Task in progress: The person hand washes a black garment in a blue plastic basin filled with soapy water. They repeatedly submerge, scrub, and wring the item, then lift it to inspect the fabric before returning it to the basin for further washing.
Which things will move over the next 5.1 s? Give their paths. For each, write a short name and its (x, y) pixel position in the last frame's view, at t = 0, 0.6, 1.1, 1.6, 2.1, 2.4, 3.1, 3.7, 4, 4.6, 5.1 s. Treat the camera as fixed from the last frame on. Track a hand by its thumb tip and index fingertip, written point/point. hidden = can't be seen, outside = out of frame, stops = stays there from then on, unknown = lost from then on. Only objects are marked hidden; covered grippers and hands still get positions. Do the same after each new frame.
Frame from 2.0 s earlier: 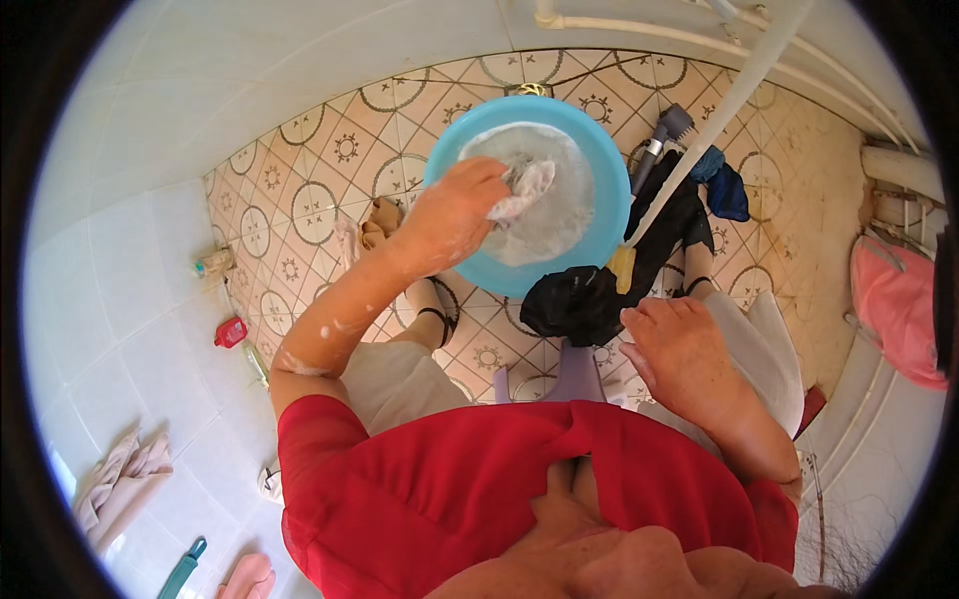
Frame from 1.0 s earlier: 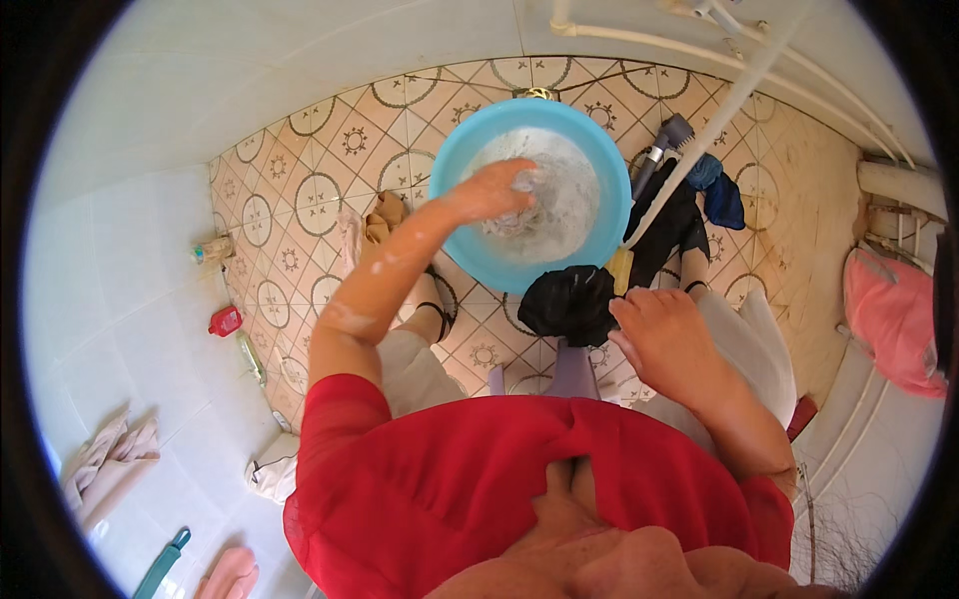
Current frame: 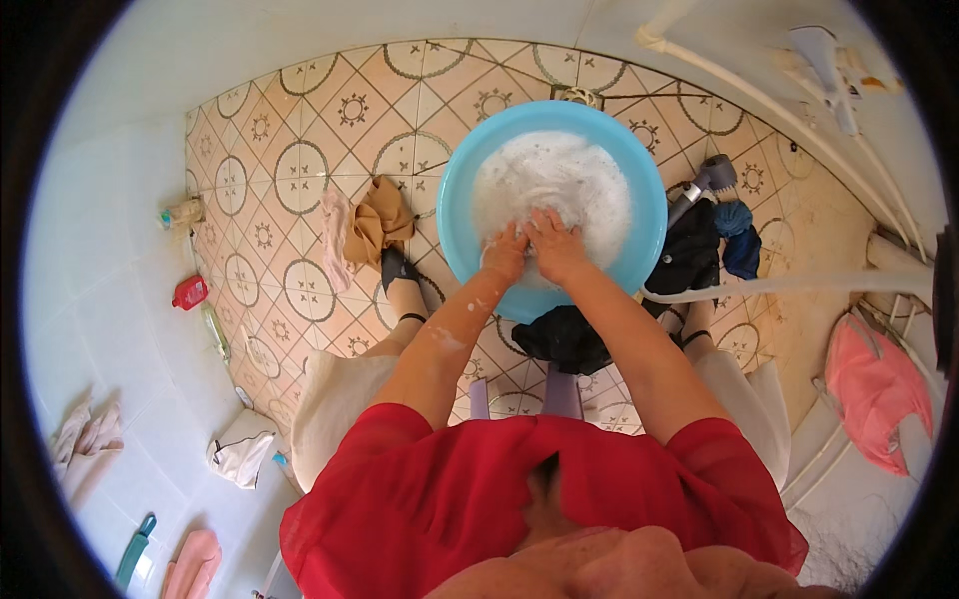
light patterned garment: (542, 207) (544, 234) (549, 195) (542, 215) (534, 189) (546, 192) (553, 241) (570, 234) (553, 219) (554, 244) (562, 283)
left hand: (522, 259)/(528, 228) (534, 199)/(556, 203) (520, 194)/(512, 187) (531, 189)/(524, 186) (519, 195)/(534, 197) (531, 228)/(528, 193) (470, 194)/(475, 173) (488, 190)/(484, 187) (526, 211)/(525, 193) (526, 267)/(535, 255) (558, 257)/(570, 218)
right hand: (543, 252)/(531, 223) (518, 282)/(508, 263) (599, 188)/(597, 184) (563, 219)/(556, 206) (533, 212)/(529, 208) (583, 211)/(578, 189) (631, 252)/(630, 224) (663, 246)/(664, 222) (595, 238)/(588, 223) (576, 269)/(572, 257) (573, 287)/(585, 259)

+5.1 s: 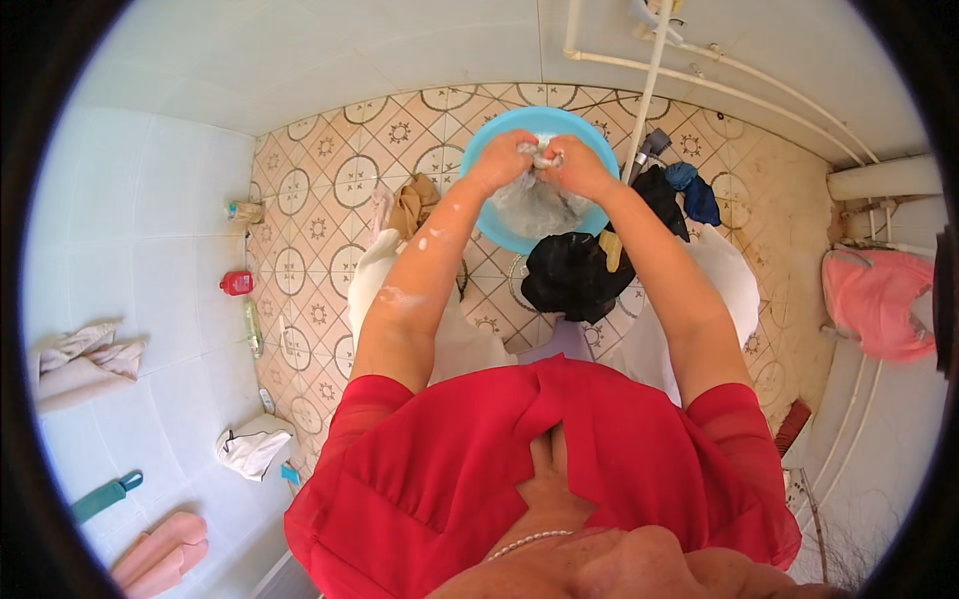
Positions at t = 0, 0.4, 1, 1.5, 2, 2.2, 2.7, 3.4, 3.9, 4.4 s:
light patterned garment: (536, 180) (537, 149) (516, 125) (534, 165) (532, 151) (521, 154) (545, 173) (522, 153) (536, 148) (546, 139)
left hand: (530, 159)/(534, 142) (526, 102)/(522, 70) (522, 130)/(545, 141) (529, 135)/(547, 133) (518, 133)/(534, 130) (520, 136)/(542, 133) (528, 131)/(541, 136) (503, 105)/(519, 111) (509, 130)/(540, 158) (520, 133)/(535, 124)
right hand: (542, 177)/(546, 160) (535, 128)/(545, 117) (535, 120)/(524, 80) (527, 137)/(533, 129) (518, 131)/(532, 140) (523, 136)/(537, 142) (556, 134)/(559, 131) (555, 140)/(545, 123) (558, 134)/(548, 116) (582, 115)/(573, 96)

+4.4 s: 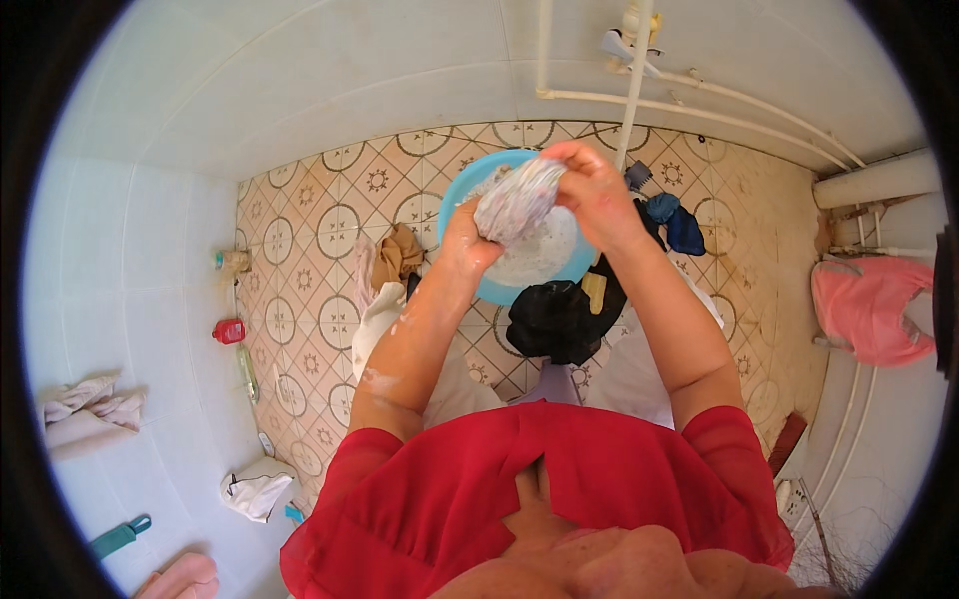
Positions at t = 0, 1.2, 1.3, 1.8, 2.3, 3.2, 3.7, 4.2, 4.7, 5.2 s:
light patterned garment: (518, 199) (536, 224) (535, 221) (535, 207) (547, 234) (545, 237) (421, 189) (368, 247) stops
left hand: (493, 190)/(509, 178) (539, 227)/(543, 206) (530, 213)/(542, 199) (509, 189)/(536, 188) (546, 214)/(562, 198) (553, 238)/(526, 215) (429, 213)/(395, 178) (391, 214)/(378, 200) (397, 213)/(385, 198) (521, 268)/(503, 229)
right hand: (554, 176)/(544, 156) (547, 195)/(532, 186) (547, 181)/(535, 170) (557, 138)/(521, 137) (529, 163)/(533, 180) (512, 187)/(523, 199) (541, 178)/(538, 178) (768, 440)/(773, 441) (687, 557)/(693, 556) (701, 507)/(703, 507)

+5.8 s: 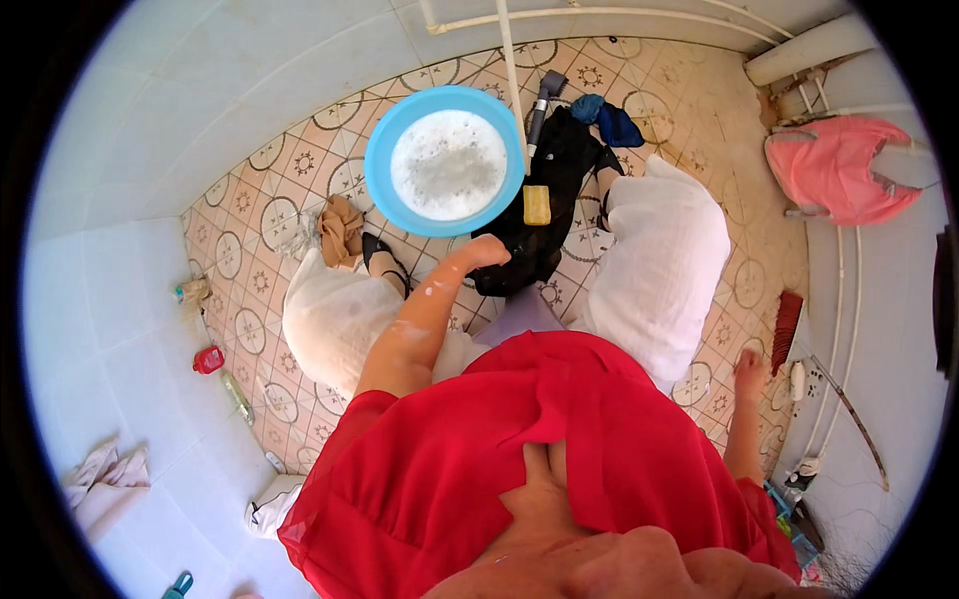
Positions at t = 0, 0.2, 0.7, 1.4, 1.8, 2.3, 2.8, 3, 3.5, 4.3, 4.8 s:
black garment: (532, 237) (533, 241) (516, 192) (531, 121) (544, 113) (534, 112) (489, 211) (463, 226) (436, 190) (415, 176) (414, 186)
yellow soap bar: (536, 205) (536, 205) (530, 201) (534, 199) (602, 131) (610, 109) stops
left hand: (503, 260)/(495, 264) (493, 268)/(485, 268) (465, 272)/(460, 266) (465, 244)/(461, 239) (464, 240)/(460, 231) (453, 235)/(464, 230) (434, 202)/(445, 200) (433, 195)/(434, 189) (384, 149)/(374, 142) (369, 153)/(381, 144) (356, 120)/(372, 114)
right hand: (746, 350)/(742, 355) (762, 254)/(759, 241) (539, 199)/(546, 194) (529, 209)/(549, 198) (602, 142)/(603, 137) (556, 203)/(556, 184) (539, 233)/(539, 227) (521, 213)/(506, 207) outside (436, 113)/(444, 93) (459, 195)/(467, 188)

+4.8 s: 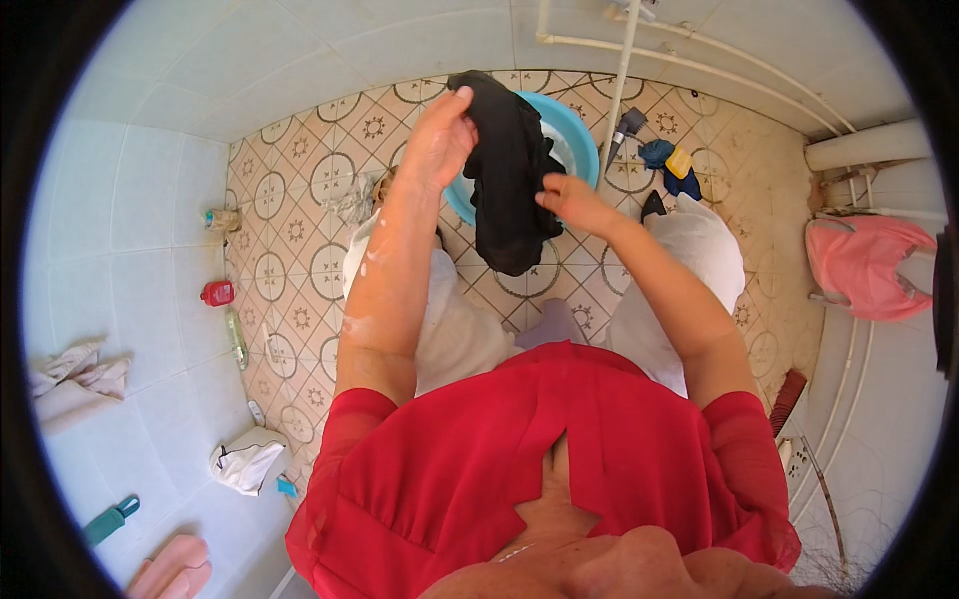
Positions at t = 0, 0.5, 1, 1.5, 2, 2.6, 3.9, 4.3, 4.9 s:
black garment: (509, 177) (539, 152) (528, 134) (513, 141) (537, 150) (558, 135) (548, 139) (561, 133) (514, 144)
left hand: (471, 97)/(485, 96) (526, 169)/(518, 160) (480, 93)/(503, 96) (469, 86)/(503, 86) (514, 147)/(505, 140) (523, 155)/(519, 154) (522, 150)/(516, 145) (516, 159)/(512, 161) (458, 71)/(482, 76)
right hand: (537, 199)/(544, 195) (580, 83)/(573, 93) (581, 85)/(577, 83) (534, 142)/(537, 131) (565, 84)/(564, 96) (615, 54)/(596, 62) (577, 72)/(557, 82) (599, 55)/(579, 63) (536, 166)/(542, 155)

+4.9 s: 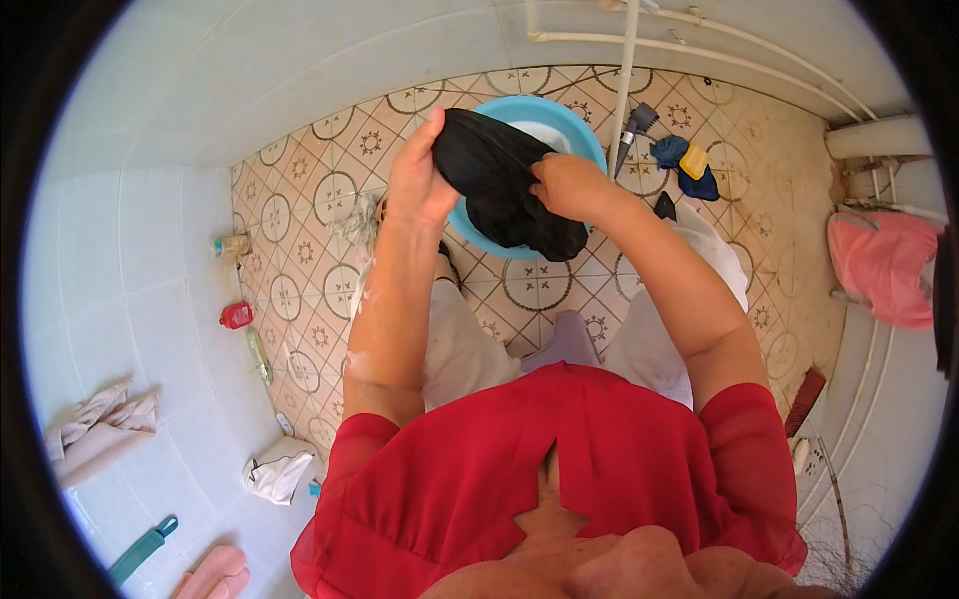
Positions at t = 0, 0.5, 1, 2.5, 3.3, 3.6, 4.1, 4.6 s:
black garment: (503, 180) (527, 175) (533, 165) (537, 166) (517, 157) (530, 151) (502, 165) (517, 168)
left hand: (428, 111)/(457, 112) (501, 182)/(480, 181) (455, 133)/(470, 134) (492, 153)/(488, 161) (496, 159)/(497, 151) (500, 146)/(505, 136) (419, 113)/(426, 106) (479, 150)/(475, 129)
right hand: (532, 197)/(539, 181) (557, 118)/(534, 121) (601, 83)/(577, 85) (618, 68)/(603, 75) (556, 123)/(526, 120) (594, 115)/(554, 100) (559, 131)/(563, 113) (556, 127)/(556, 132)

